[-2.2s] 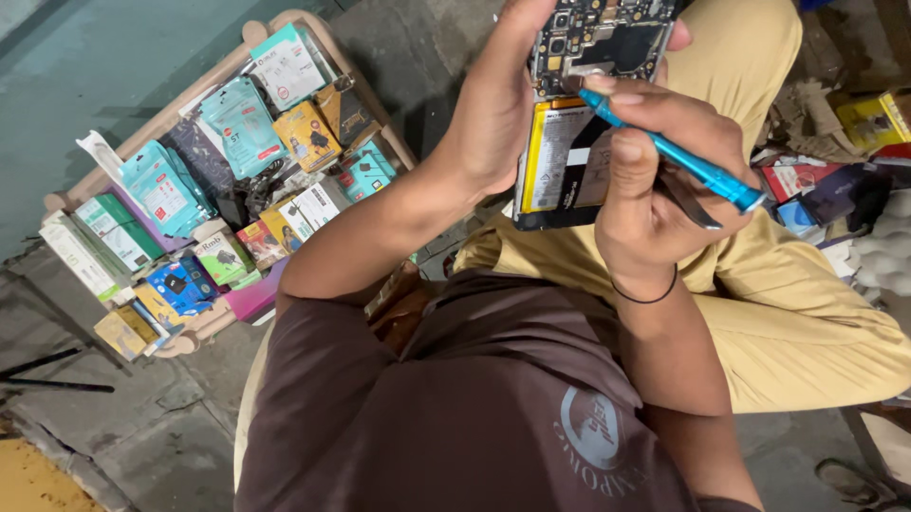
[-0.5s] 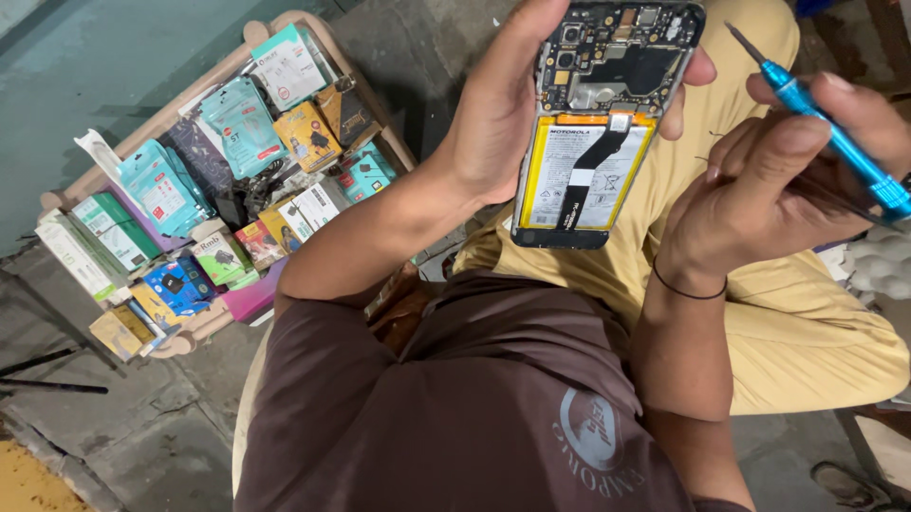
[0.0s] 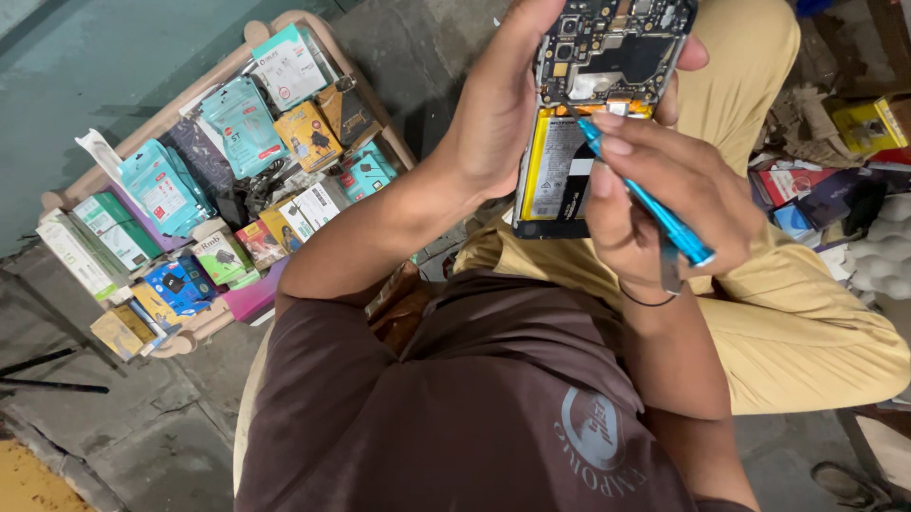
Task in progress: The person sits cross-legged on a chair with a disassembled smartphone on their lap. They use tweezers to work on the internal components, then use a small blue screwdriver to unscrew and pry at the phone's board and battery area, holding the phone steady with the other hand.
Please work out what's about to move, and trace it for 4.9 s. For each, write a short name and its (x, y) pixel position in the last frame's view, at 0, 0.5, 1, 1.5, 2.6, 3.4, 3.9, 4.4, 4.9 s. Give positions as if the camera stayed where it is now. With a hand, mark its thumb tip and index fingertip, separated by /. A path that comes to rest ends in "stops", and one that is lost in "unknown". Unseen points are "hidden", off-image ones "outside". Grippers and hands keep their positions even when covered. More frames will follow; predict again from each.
disassembled smartphone: (598, 108) (598, 105) (595, 100) (590, 93) (586, 89) (572, 80) (568, 77) (571, 72) (574, 69)
small blue screwdriver: (641, 193) (639, 180) (633, 173) (650, 161) (663, 139) (642, 96) (646, 88) (568, 158) (567, 161)
metal tweezers: (669, 262) (668, 253) (659, 244) (684, 227) (698, 197) (677, 141) (676, 131) (569, 226) (563, 227)
left hand: outside/(655, 37) outside/(651, 38) outside/(646, 41) outside/(642, 39) outside/(641, 27) outside/(633, 26) outside/(634, 14) outside/(622, 10) outside/(622, 6)
right hand: (608, 158)/(623, 146) (604, 141)/(619, 130) (602, 135)/(616, 121) (609, 124)/(624, 111) (608, 104)/(626, 98) (595, 74)/(607, 66) (600, 64)/(611, 53) (548, 123)/(556, 107) (547, 125)/(553, 110)

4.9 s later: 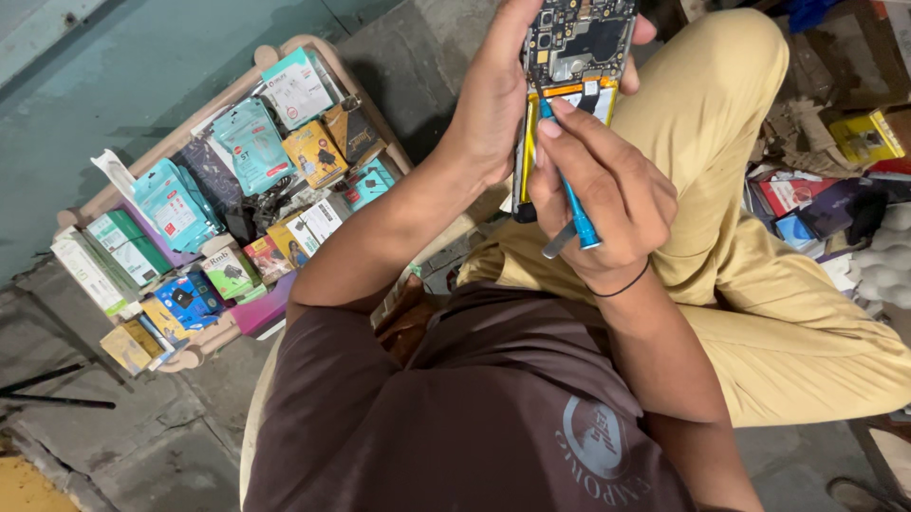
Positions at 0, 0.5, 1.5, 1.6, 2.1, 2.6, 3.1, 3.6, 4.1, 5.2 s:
small blue screwdriver: (565, 174) (554, 178) (556, 174) (559, 176) (557, 180) (660, 121) (654, 118) (651, 116) (650, 120) (698, 132)
metal tweezers: (562, 238) (540, 244) (543, 244) (545, 245) (546, 247) (689, 167) (682, 163) (677, 162) (675, 163) (719, 176)
left hand: outside/(615, 26) outside/(617, 24) outside/(614, 21) outside/(616, 22) outside/(615, 22) outside/(638, 37) stops
right hand: (545, 139)/(551, 124) (542, 142)/(546, 126) (545, 142)/(549, 123) (545, 143)/(550, 122) (546, 147)/(552, 128) (626, 106)/(637, 98) (617, 105)/(629, 97) (612, 102)/(624, 93) (611, 102)/(622, 94) (662, 112)/(675, 98)

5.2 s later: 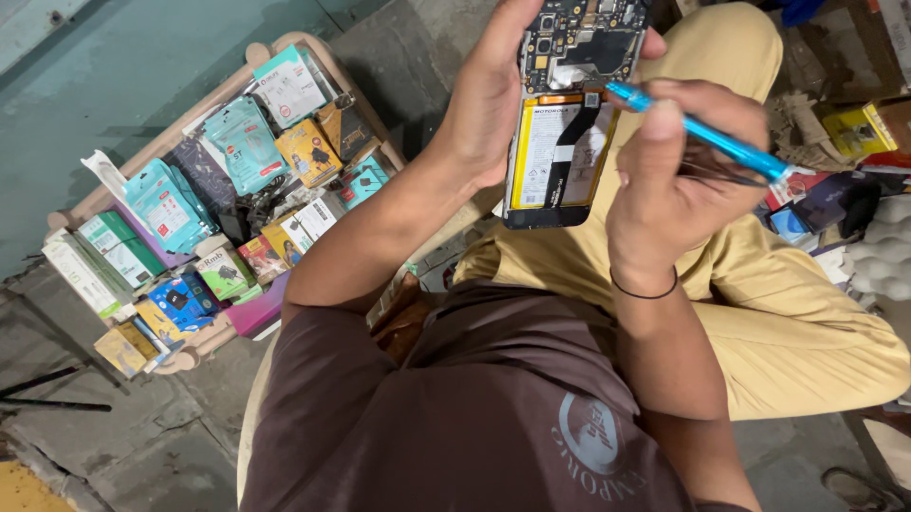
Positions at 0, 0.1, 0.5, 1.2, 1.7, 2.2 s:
disassembled smartphone: (572, 97) (573, 97) (574, 102) (572, 104) (574, 121) (581, 129)
small blue screwdriver: (693, 128) (703, 136) (593, 128) (710, 132) (633, 146) (747, 169)
metal tweezers: (715, 172) (713, 191) (567, 203) (688, 212) (618, 215) (746, 235)
left hand: outside/(627, 35) outside/(631, 34) outside/(634, 45) outside/(633, 42) (575, 73)/(641, 71) (577, 109)/(643, 81)
right hand: (657, 108)/(671, 94) (660, 115)/(676, 93) (570, 108)/(563, 89) (681, 131)/(674, 95) (607, 132)/(613, 115) (732, 192)/(731, 136)

